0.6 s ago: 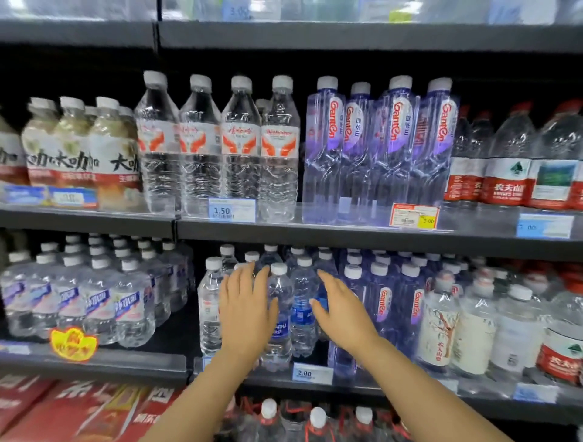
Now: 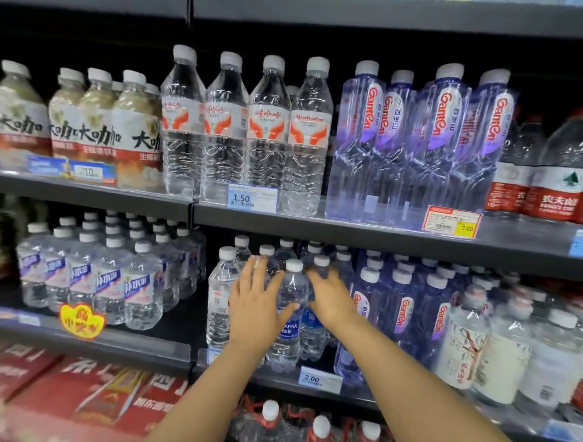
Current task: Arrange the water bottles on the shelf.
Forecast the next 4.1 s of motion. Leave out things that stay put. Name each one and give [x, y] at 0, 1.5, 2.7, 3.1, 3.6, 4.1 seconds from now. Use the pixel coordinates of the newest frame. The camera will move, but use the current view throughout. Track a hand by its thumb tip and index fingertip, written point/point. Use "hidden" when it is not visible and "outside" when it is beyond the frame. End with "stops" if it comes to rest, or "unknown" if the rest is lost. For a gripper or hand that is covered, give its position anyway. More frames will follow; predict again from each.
Aquafina water bottle with blue label: [314, 312] [337, 319] stops
purple Ganten water bottle: [358, 325] [366, 331] [370, 333] [366, 333] [362, 329] [375, 334]
purple Ganten water bottle: [394, 324] [401, 331] [428, 337] stops
purple Ganten water bottle: [429, 328] [429, 328] [436, 335] [433, 338] [439, 347] [450, 351]
left hand: [294, 307]/[277, 277] [376, 316]/[376, 266] [402, 321]/[387, 271] [414, 346]/[386, 286] [398, 340]/[381, 290] [408, 324]/[390, 280]
right hand: [313, 299]/[305, 266] [392, 300]/[397, 262] [431, 300]/[428, 271] [423, 295]/[427, 270] [426, 309]/[437, 274] [430, 309]/[442, 275]

